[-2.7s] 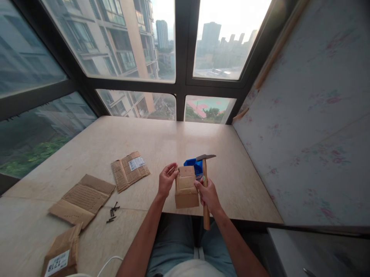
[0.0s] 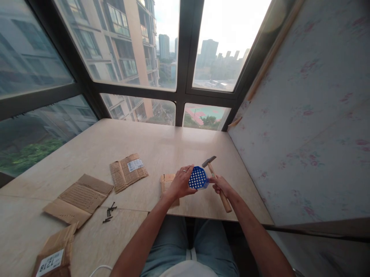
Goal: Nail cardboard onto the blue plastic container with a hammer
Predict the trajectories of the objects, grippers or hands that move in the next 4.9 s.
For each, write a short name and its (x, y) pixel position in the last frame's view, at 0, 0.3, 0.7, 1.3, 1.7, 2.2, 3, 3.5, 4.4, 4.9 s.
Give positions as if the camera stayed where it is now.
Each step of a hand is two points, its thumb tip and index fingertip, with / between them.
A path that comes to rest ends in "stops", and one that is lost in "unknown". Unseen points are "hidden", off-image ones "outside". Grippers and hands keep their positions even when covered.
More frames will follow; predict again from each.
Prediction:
wooden-handled hammer: (217, 182) (228, 183) (226, 185) (226, 188) (234, 191) (227, 183) (211, 181) (215, 179) (212, 184) (215, 184)
folded taped cardboard piece: (169, 189) (169, 189) (172, 192) (172, 189) (202, 192) (201, 191) (201, 193) stops
blue perforated plastic container: (198, 178) (205, 184) (210, 173) stops
small dark nail: hidden hidden hidden (164, 173) (193, 174) (195, 175) (195, 177) stops
left hand: (196, 191)/(196, 166) (199, 195)/(202, 171) (171, 174)/(166, 168) (167, 177)/(163, 176) (195, 177)/(189, 174) (195, 181)/(192, 173) (195, 178)/(196, 175) (194, 178)/(197, 177) (194, 180)/(196, 181) (194, 181)/(195, 184)
right hand: (208, 179)/(211, 178) (217, 178)/(222, 178) (216, 182)/(222, 182) (216, 184)/(221, 185) (224, 184)/(229, 186) (216, 179)/(220, 180) (202, 181)/(205, 180) (208, 179)/(209, 177) (207, 184)/(207, 184) (210, 179)/(210, 183)

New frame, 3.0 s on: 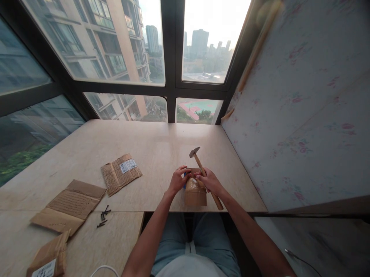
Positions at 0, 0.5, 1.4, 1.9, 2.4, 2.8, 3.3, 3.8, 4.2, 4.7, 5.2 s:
wooden-handled hammer: (205, 175) (210, 173) (207, 179) (209, 178) (212, 193) (211, 193) (212, 193) (212, 193) (212, 192) (212, 194) (217, 190)
left hand: (190, 174)/(191, 171) (189, 174)/(191, 172) (189, 176)/(191, 177) (189, 177)/(190, 180) (189, 177)/(191, 180) (189, 177)/(191, 181) (190, 177)/(192, 179) (189, 177)/(192, 179) (189, 177)/(192, 176) (189, 177)/(192, 173) (187, 178)/(188, 172)
right hand: (197, 176)/(199, 175) (202, 174)/(203, 172) (202, 179)/(202, 178) (204, 174)/(205, 178) (204, 188)/(208, 196) (204, 188)/(205, 195) (205, 188)/(206, 194) (205, 188)/(206, 194) (206, 187)/(206, 194) (205, 190)/(207, 197) (209, 185)/(212, 190)

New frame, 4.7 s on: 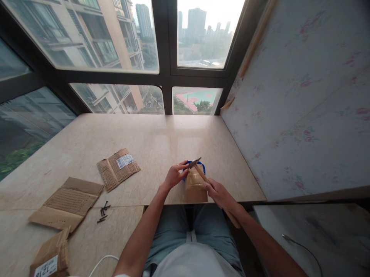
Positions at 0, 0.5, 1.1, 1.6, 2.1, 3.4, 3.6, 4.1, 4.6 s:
wooden-handled hammer: (212, 187) (216, 182) (214, 182) (214, 180) (214, 179) (215, 181) (216, 182) (229, 184) (232, 188)
left hand: (188, 170)/(191, 166) (186, 171)/(187, 165) (188, 169)/(191, 170) (188, 170)/(189, 174) (187, 170)/(188, 164) (186, 174)/(182, 171) (177, 175)/(174, 172) (102, 220)/(97, 217) (101, 225)/(103, 223)
right hand: (205, 183)/(206, 189) (208, 177)/(212, 182) (204, 181)/(209, 182) (204, 180)/(207, 179) (204, 180)/(207, 179) (204, 179)/(208, 180) (206, 179)/(211, 180) (216, 181)/(221, 183) (220, 186)/(224, 188)

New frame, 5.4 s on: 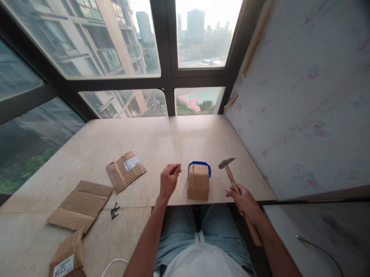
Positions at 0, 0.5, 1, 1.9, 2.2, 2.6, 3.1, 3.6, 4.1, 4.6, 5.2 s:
wooden-handled hammer: (239, 195) (242, 197) (237, 194) (234, 194) (232, 194) (226, 190) (221, 188) (219, 187) stops
small dark nail: (179, 168) (196, 165) (196, 165) (194, 167) stops
left hand: (180, 168)/(181, 166) (195, 166)/(199, 165) (196, 167)/(200, 168) (195, 168)/(198, 163) (195, 168)/(199, 164) (195, 168)/(199, 163) (196, 169)/(198, 162) (196, 168)/(197, 163) (196, 169)/(197, 163) (196, 169)/(198, 164) (194, 170)/(193, 161)
right hand: (226, 188)/(230, 190) (229, 189)/(233, 191) (226, 188)/(229, 191) (222, 189)/(225, 191) (220, 187)/(223, 191) (217, 185)/(218, 193) (211, 184)/(213, 189) (211, 182)/(213, 191) stops

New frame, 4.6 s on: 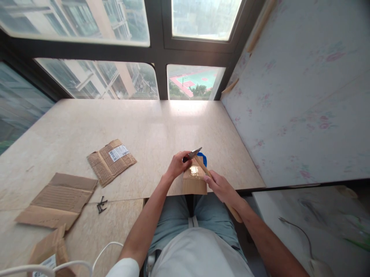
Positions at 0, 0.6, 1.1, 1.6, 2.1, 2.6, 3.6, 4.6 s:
wooden-handled hammer: (213, 180) (214, 180) (213, 180) (212, 180) (218, 174) (204, 166) (206, 167) (206, 169)
folded taped cardboard piece: (194, 176) (194, 176) (192, 176) (193, 177) (193, 179) (196, 184) (194, 192) (197, 197)
left hand: (191, 160)/(193, 155) (189, 161)/(188, 151) (185, 164)/(185, 162) (187, 170)/(183, 168) (189, 173)/(187, 173) (193, 175)/(191, 175) (190, 179)/(187, 180) (191, 173)/(191, 174)
right hand: (206, 176)/(208, 182) (206, 174)/(209, 182) (205, 174)/(206, 180) (204, 174)/(204, 179) (207, 170)/(211, 171) (195, 168)/(198, 165) (192, 165)/(200, 163) (191, 169)/(200, 166)

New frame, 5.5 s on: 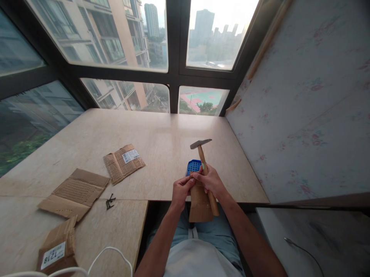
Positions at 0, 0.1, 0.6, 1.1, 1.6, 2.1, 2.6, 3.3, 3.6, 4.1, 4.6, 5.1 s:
wooden-handled hammer: (207, 175) (207, 175) (208, 176) (210, 179) (210, 179) (210, 176) (220, 175) (219, 172) (217, 170) (215, 164) stops
folded taped cardboard piece: (200, 200) (200, 201) (203, 203) (203, 204) (203, 204) (199, 195) (196, 175) (196, 178) (194, 177) (194, 177) (197, 177) (199, 178)
blue perforated plastic container: (195, 167) (195, 167) (195, 167) (195, 167) (195, 167) (195, 167) (195, 167) (208, 170) (205, 169) (203, 163) (202, 161) (201, 160)
left hand: (196, 179)/(196, 176) (196, 180)/(196, 176) (200, 181)/(200, 177) (200, 182)/(200, 178) (200, 182)/(200, 178) (195, 177)/(194, 177) (194, 162)/(190, 158) (192, 164)/(192, 159) (190, 163)/(192, 160) (190, 163)/(191, 160) (191, 164)/(193, 160) (194, 167)/(195, 162)
right hand: (193, 174)/(201, 171) (193, 174)/(202, 171) (195, 176)/(203, 173) (197, 177)/(205, 174) (197, 177)/(205, 175) (199, 171)/(206, 171) (212, 166)/(213, 171) (211, 166)/(214, 169) (207, 167)/(211, 168) (207, 164)/(210, 162) stops

